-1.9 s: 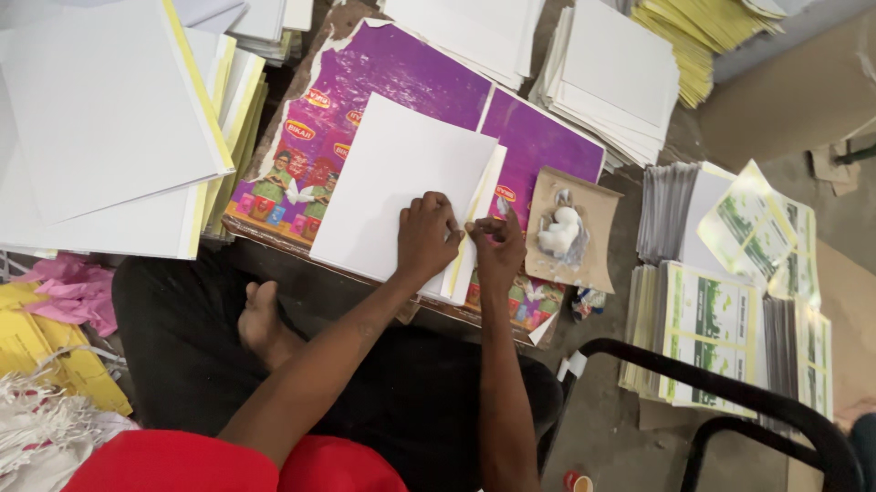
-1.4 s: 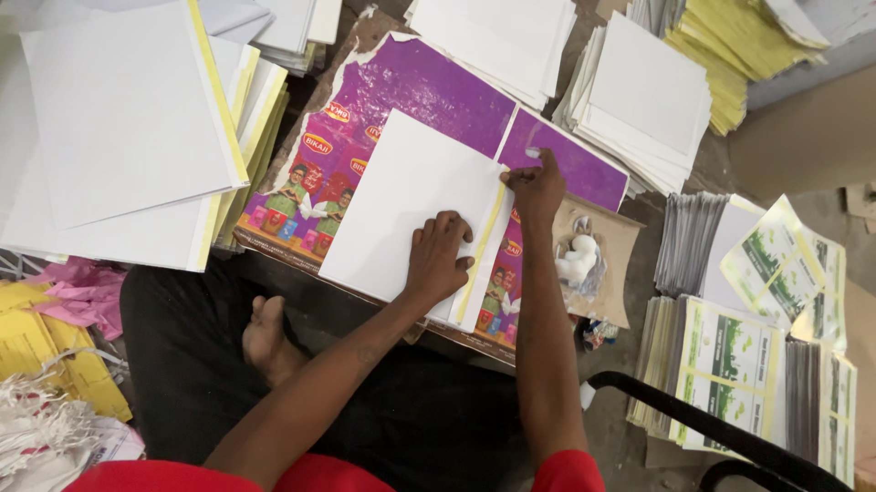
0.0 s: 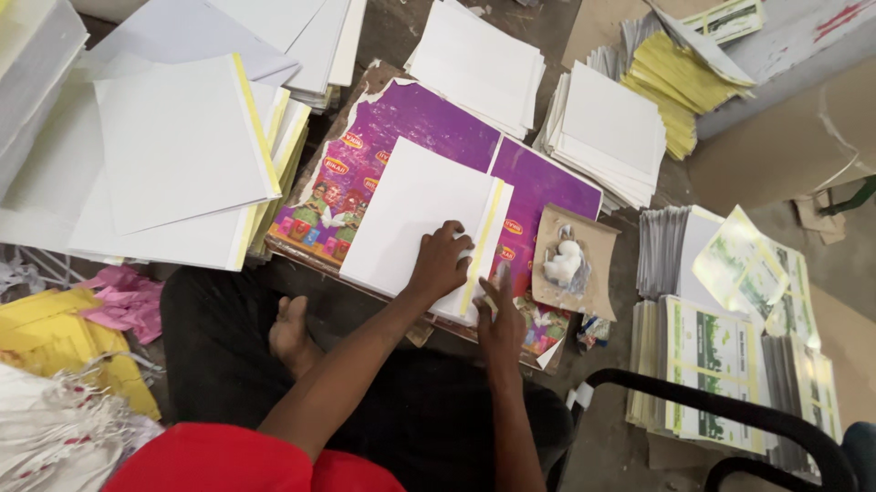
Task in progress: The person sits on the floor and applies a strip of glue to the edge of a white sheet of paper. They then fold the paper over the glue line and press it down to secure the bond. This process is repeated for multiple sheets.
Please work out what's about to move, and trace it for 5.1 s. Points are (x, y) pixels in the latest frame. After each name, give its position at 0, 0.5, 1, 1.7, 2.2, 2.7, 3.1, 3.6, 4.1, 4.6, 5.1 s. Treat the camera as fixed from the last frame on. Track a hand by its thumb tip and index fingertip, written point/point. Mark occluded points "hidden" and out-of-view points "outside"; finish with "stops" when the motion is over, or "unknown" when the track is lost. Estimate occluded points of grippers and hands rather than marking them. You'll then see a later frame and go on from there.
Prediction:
white paper sheet with yellow edge strip: (424, 228) (418, 225) (429, 220) (432, 225) (430, 222) (430, 222) (433, 225) (410, 221) (197, 150) (157, 133) (157, 133)
left hand: (467, 261)/(471, 246) (465, 256)/(466, 245) (454, 248)/(469, 232) (450, 243)/(465, 229) (454, 245)/(465, 233) (449, 247)/(465, 234) (423, 216)/(397, 186) (370, 219)/(350, 198) (137, 165)/(130, 171) (436, 228)/(446, 210) (476, 242)/(479, 232)
right hand: (480, 298)/(508, 264) (496, 176)/(507, 145) (497, 244)/(526, 219) (498, 241)/(516, 221) (491, 255)/(514, 235) (492, 250)/(514, 228) (503, 262)/(531, 233) (495, 285)/(525, 262) (452, 286)/(482, 256) (519, 290)/(523, 272) (517, 196)/(516, 182)

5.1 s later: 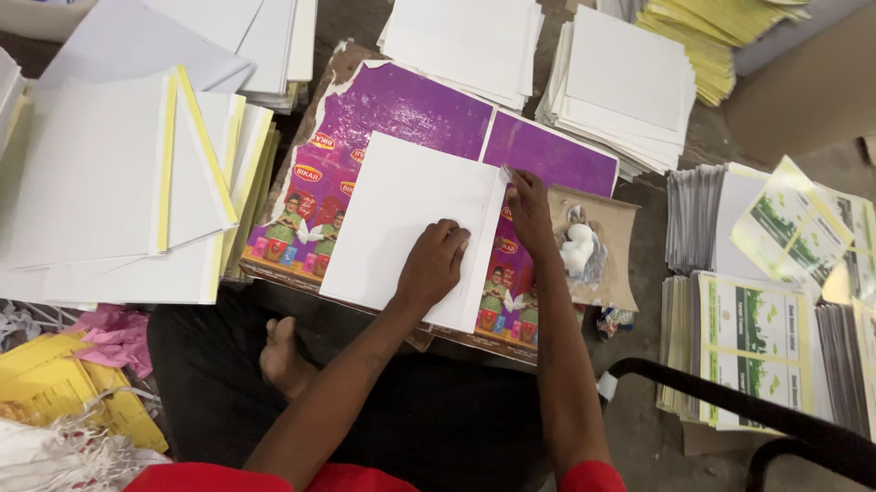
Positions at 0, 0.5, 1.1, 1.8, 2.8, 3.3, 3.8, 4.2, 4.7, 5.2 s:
white paper sheet with yellow edge strip: (415, 230) (414, 231) (416, 232) (417, 231) (407, 229) (412, 228) (420, 230) (385, 223) (193, 190) (91, 193)
left hand: (463, 251)/(465, 239) (457, 250)/(464, 235) (478, 254)/(466, 237) (477, 262)/(462, 259) (468, 260)/(471, 230) (467, 257)/(472, 235) (430, 211)/(426, 189) (353, 222)/(326, 197) (117, 195)/(95, 184) (469, 256)/(476, 241)
right hand: (510, 189)/(510, 172) (501, 218)/(494, 207) (473, 369)/(462, 337) (512, 310)/(532, 283) (487, 175)/(538, 137) (464, 300)/(523, 257) (474, 329)/(512, 303) (472, 343)/(505, 319) (456, 339)/(496, 311) (535, 300)/(542, 263)

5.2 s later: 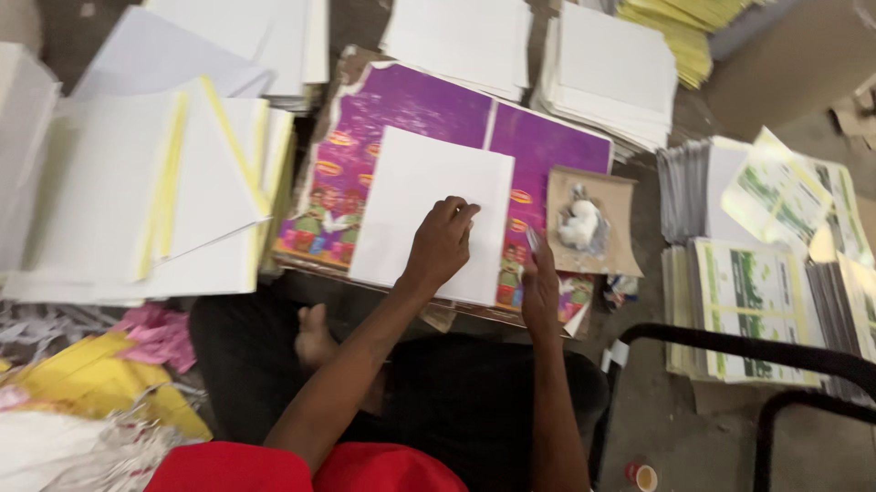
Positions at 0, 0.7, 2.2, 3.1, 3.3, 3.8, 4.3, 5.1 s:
white paper sheet with yellow edge strip: (433, 215) (444, 185) (426, 218) (426, 218) (426, 217) (418, 209) stops
left hand: (469, 227)/(475, 212) (471, 225)/(479, 209) (498, 240)/(471, 215) (490, 233)/(471, 220) (483, 231)/(471, 222) (475, 229)/(464, 229) (478, 236)/(462, 228) (470, 231)/(470, 218)
right hand: (532, 263)/(537, 232) (505, 192)/(500, 169) (512, 285)/(531, 256) (492, 258)/(515, 233) (495, 256)/(514, 235) (492, 246)/(518, 224) (481, 235)/(507, 211) (483, 211)/(496, 175)

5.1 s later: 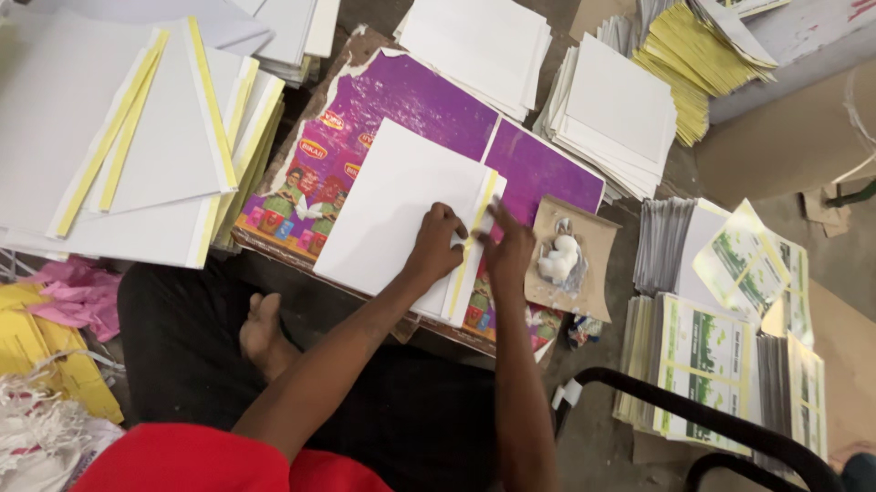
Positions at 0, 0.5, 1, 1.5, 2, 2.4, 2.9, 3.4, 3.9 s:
white paper sheet with yellow edge strip: (408, 219) (411, 222) (412, 233) (395, 231) (314, 175) (119, 146) (145, 133) stops
left hand: (459, 251)/(461, 237) (460, 247)/(463, 239) (379, 232)/(344, 203) (360, 224)/(332, 195) (232, 173)/(219, 150) (89, 162)/(39, 126) (440, 278)/(455, 248) (438, 270)/(450, 247) (458, 241)/(469, 228)
right hand: (475, 232)/(496, 198) (447, 313)/(474, 283) (471, 334)/(490, 311) (402, 266)/(439, 223) (446, 326)/(490, 274) (436, 320)/(477, 282) (580, 320)/(606, 289) (597, 301)/(595, 276) (531, 227)/(533, 203)

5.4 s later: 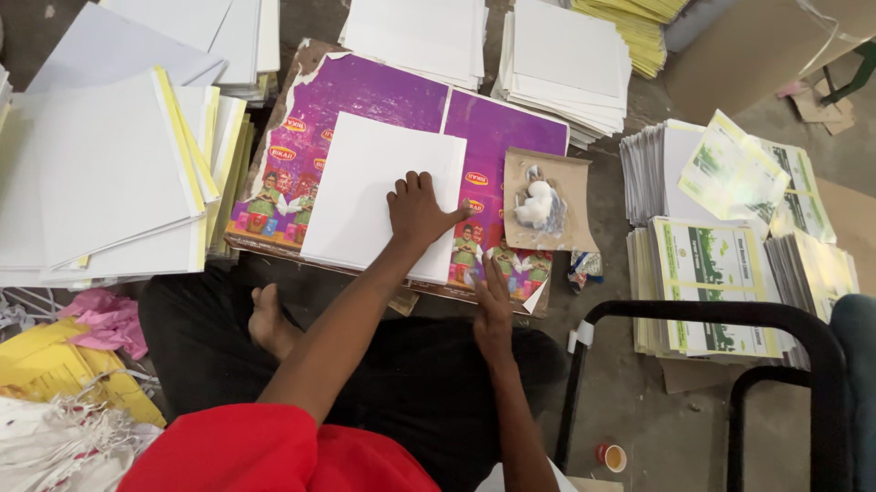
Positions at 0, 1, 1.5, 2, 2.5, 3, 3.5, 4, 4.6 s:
white paper sheet with yellow edge strip: (383, 195) (386, 198) (385, 190) (382, 194) (379, 195) (383, 191) (387, 196) (380, 202) (148, 164)
left hand: (469, 216)/(423, 190) (451, 210)/(426, 192) (448, 205)/(430, 205) (438, 205)/(422, 188) (434, 209)/(427, 193) (438, 206)/(430, 193) (434, 207)/(436, 197) (348, 205)/(312, 189) (89, 183)/(61, 178)
right hand: (483, 301)/(468, 274) (455, 222)/(490, 195) (441, 222)/(479, 185) (446, 192)/(479, 160) (452, 146)/(468, 113) (432, 259)/(454, 219) (432, 271)/(458, 232) (436, 262)/(499, 232) (426, 256)/(475, 227)

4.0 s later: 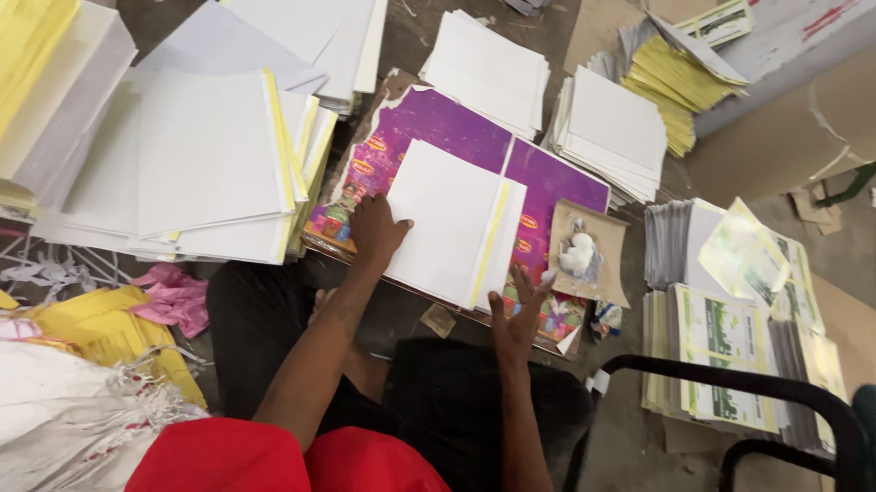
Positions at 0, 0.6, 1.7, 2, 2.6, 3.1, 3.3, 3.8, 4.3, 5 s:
white paper sheet with yellow edge strip: (437, 224) (234, 151) stops
white paper sheet with yellow edge strip: (504, 243) (504, 243) (460, 207) (459, 208) (458, 218) (451, 218) (450, 217) (450, 216) (452, 210) (446, 209)
left hand: (409, 221)/(379, 201) (182, 159)/(158, 150) (483, 233)/(494, 215) (480, 233)/(492, 215) (495, 235)/(491, 220) (506, 247)/(481, 222) (505, 245)/(483, 222) (503, 242)/(484, 222) (500, 240)/(486, 237) (490, 242)/(483, 217)
right hand: (490, 289)/(555, 271) (486, 281)/(534, 263) (525, 197)/(525, 183) (519, 234)/(512, 215) (490, 340)/(491, 308) (516, 321)/(530, 296) (527, 292)/(557, 268) (505, 255)/(538, 242) (499, 253)/(543, 226) (509, 197)/(543, 169)

